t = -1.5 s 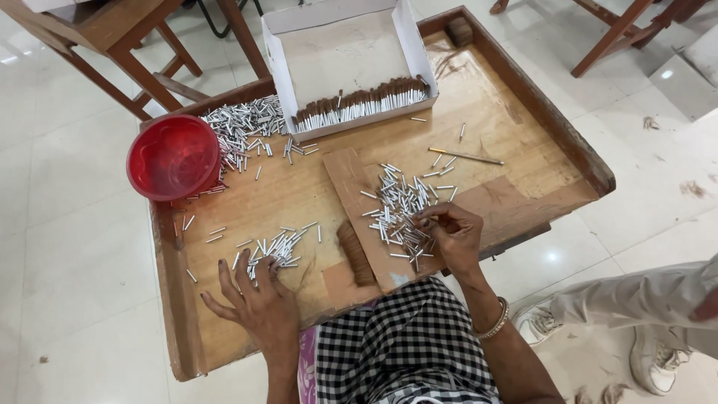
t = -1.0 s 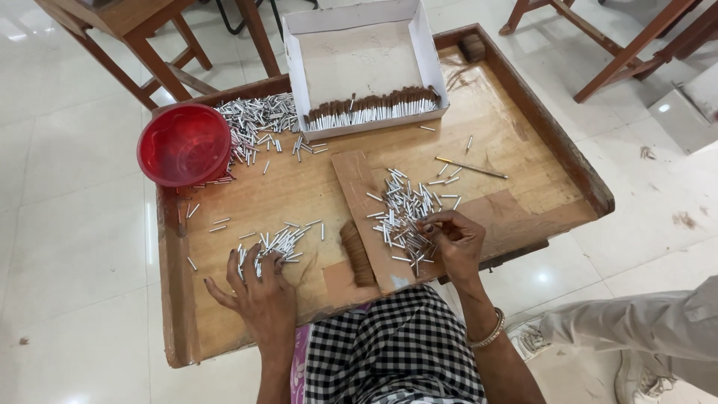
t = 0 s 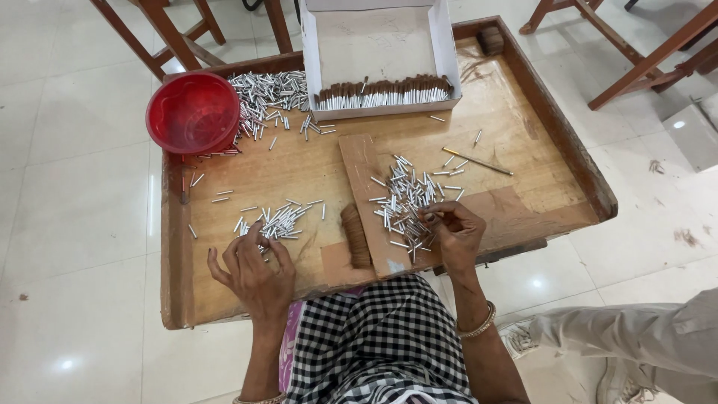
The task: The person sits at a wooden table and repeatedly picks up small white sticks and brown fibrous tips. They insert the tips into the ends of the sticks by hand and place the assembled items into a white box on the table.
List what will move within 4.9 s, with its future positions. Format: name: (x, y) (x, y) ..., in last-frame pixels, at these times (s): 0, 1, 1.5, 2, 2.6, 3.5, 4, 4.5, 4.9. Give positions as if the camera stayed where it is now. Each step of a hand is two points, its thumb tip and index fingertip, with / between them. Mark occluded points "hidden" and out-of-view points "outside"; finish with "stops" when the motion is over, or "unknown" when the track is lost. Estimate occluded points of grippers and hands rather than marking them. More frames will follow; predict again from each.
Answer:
small white stick: hidden hidden (360, 259) (354, 259) (341, 260) (351, 272) hidden hidden hidden
brown fibre tip: (426, 215) (421, 218) (368, 257) (363, 258) hidden hidden hidden hidden hidden
left hand: (270, 241)/(256, 221) (279, 243)/(278, 236) (347, 264)/(347, 259) (340, 260)/(340, 255) (332, 265)/(330, 256) (339, 271)/(340, 269) (368, 278)/(341, 243) (359, 253)/(354, 237) (348, 250)/(352, 238)
right hand: (427, 214)/(428, 208) (425, 208)/(427, 206) (372, 255)/(370, 252) (378, 250)/(366, 248) (364, 258)/(347, 253) (371, 263)/(357, 261) (372, 246)/(370, 234) (366, 248)/(367, 241) (370, 253)/(372, 246)

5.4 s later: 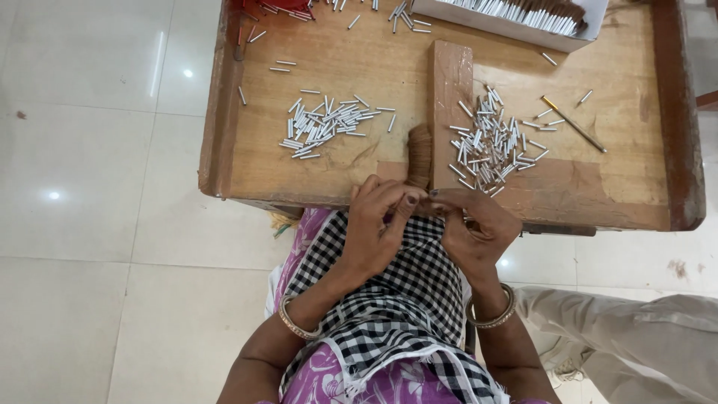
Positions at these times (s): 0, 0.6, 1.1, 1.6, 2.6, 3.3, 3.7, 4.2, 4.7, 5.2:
small white stick: hidden hidden (417, 210) (416, 207) (348, 163) stops
brown fibre tip: (426, 202) (414, 202) (425, 210) (426, 208) (401, 205) (373, 180) (374, 180) (378, 184) (386, 196) (402, 201)
left hand: (418, 198)/(421, 196) (323, 165)/(320, 159) (401, 209)/(403, 205) (402, 202)/(402, 196) (391, 202)/(389, 197) (369, 218)/(351, 180) (375, 221)/(354, 177) (367, 188)/(369, 181) (376, 192)/(384, 192) (365, 187)/(366, 179)
right hand: (450, 201)/(441, 191) (433, 203)/(423, 200) (432, 210)/(434, 205) (443, 207)/(435, 202) (418, 200)/(411, 187) (395, 192)/(392, 158) (397, 193)/(389, 155) (392, 178)/(390, 182) (413, 194)/(400, 186) (418, 200)/(404, 192)

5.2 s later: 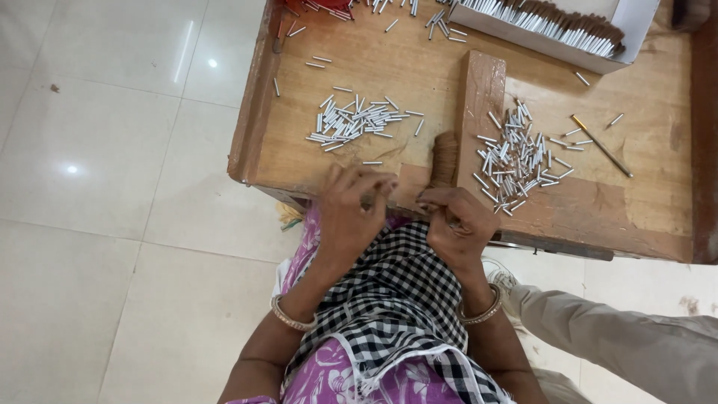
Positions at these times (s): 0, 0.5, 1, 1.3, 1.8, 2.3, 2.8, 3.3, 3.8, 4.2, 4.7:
small white stick: (372, 163) (422, 204) (415, 201) (414, 199) (419, 198) (422, 202) (431, 210) (431, 214) (434, 218) stops
left hand: (387, 185)/(389, 178) (414, 204)/(412, 202) (403, 195)/(402, 195) (404, 197)/(404, 194) (402, 197)/(403, 193) (409, 201)/(411, 197) (419, 205)/(423, 206) (412, 208)/(418, 209) (416, 210)/(424, 214) (420, 208)/(425, 213) (417, 217)/(427, 217)
right hand: (438, 203)/(425, 194) (440, 206)/(436, 199) (442, 203)/(433, 194) (437, 204)/(426, 192) (436, 200)/(433, 181) (439, 207)/(443, 189) (448, 212)/(444, 203) (450, 219)/(443, 206) (454, 217)/(448, 212) (456, 218)/(448, 213) (450, 223)/(446, 218)

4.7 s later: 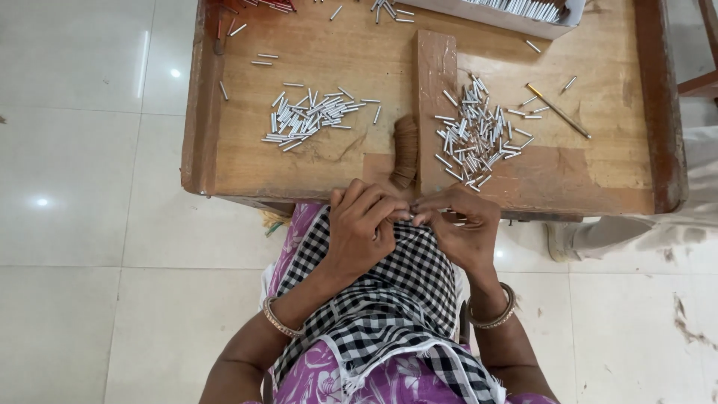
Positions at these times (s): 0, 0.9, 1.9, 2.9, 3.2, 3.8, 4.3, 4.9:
small white stick: hidden hidden hidden hidden (381, 183) (405, 199) (403, 195) (408, 207)
brown fibre tip: hidden hidden (422, 184) (401, 187) (400, 185) (415, 199) hidden hidden
left hand: (390, 210)/(400, 209) (395, 219)/(375, 169) (417, 186)/(413, 177) (324, 159)/(319, 152) (361, 182)/(363, 175) (388, 195)/(389, 194) (386, 191)/(388, 187) (391, 200)/(395, 199)
right hand: (424, 212)/(420, 207) (402, 185)/(403, 176) (423, 184)/(426, 182) (428, 194)/(413, 184) (422, 195)/(416, 190) (433, 197)/(422, 193) (428, 202)/(413, 185) (433, 204)/(420, 200)

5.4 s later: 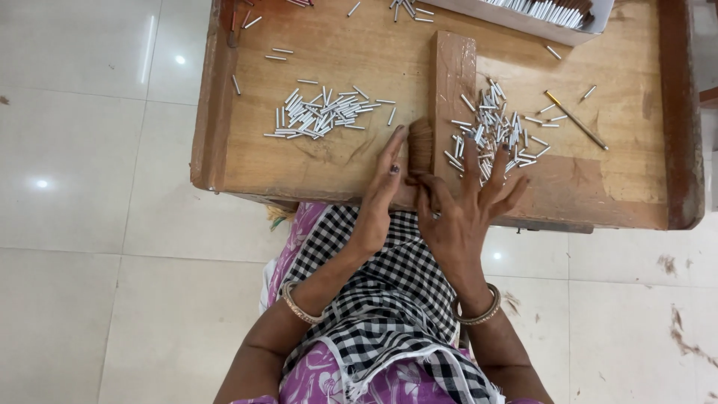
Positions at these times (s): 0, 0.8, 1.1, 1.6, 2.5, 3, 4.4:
brown fibre tip: hidden hidden (433, 184) (439, 193) (427, 187) (435, 199) hidden
left hand: (393, 166)/(401, 130) (413, 180)/(416, 161) (416, 176)/(417, 161) (432, 192)/(428, 185) (364, 138)/(354, 132) (418, 194)/(415, 192) (410, 202)/(412, 205)
right hand: (425, 189)/(428, 183) (425, 176)/(428, 171) (435, 190)/(440, 181) (451, 195)/(446, 186) (446, 192)/(434, 184) (447, 197)/(444, 194) (445, 210)/(434, 208)

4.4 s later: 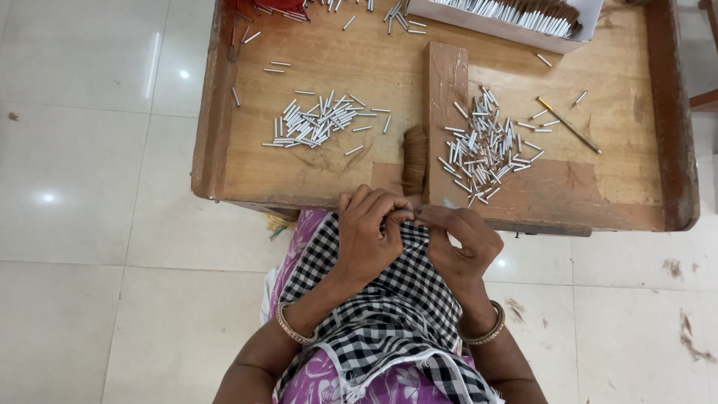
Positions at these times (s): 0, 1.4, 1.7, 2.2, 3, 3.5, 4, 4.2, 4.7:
small white stick: (355, 150) (355, 150) (355, 150) (355, 150) (396, 181) (412, 199) (406, 195) (402, 195) (399, 192)
brown fibre tip: hidden (430, 185) (432, 187) (421, 195) (419, 192) (423, 200) hidden hidden hidden
left hand: (402, 207)/(404, 210) (412, 178)/(414, 161) (427, 187)/(422, 182) (410, 190)/(419, 192) (380, 177)/(379, 174) (395, 196)/(398, 196) (385, 191)/(390, 191) (385, 191)/(387, 189) (381, 191)/(383, 189)
right hand: (437, 214)/(425, 212) (436, 189)/(440, 178) (435, 192)/(440, 187) (454, 192)/(441, 187) (434, 195)/(430, 189) (441, 198)/(431, 193) (428, 202)/(418, 182) (424, 199)/(413, 182) (419, 198)/(412, 173)

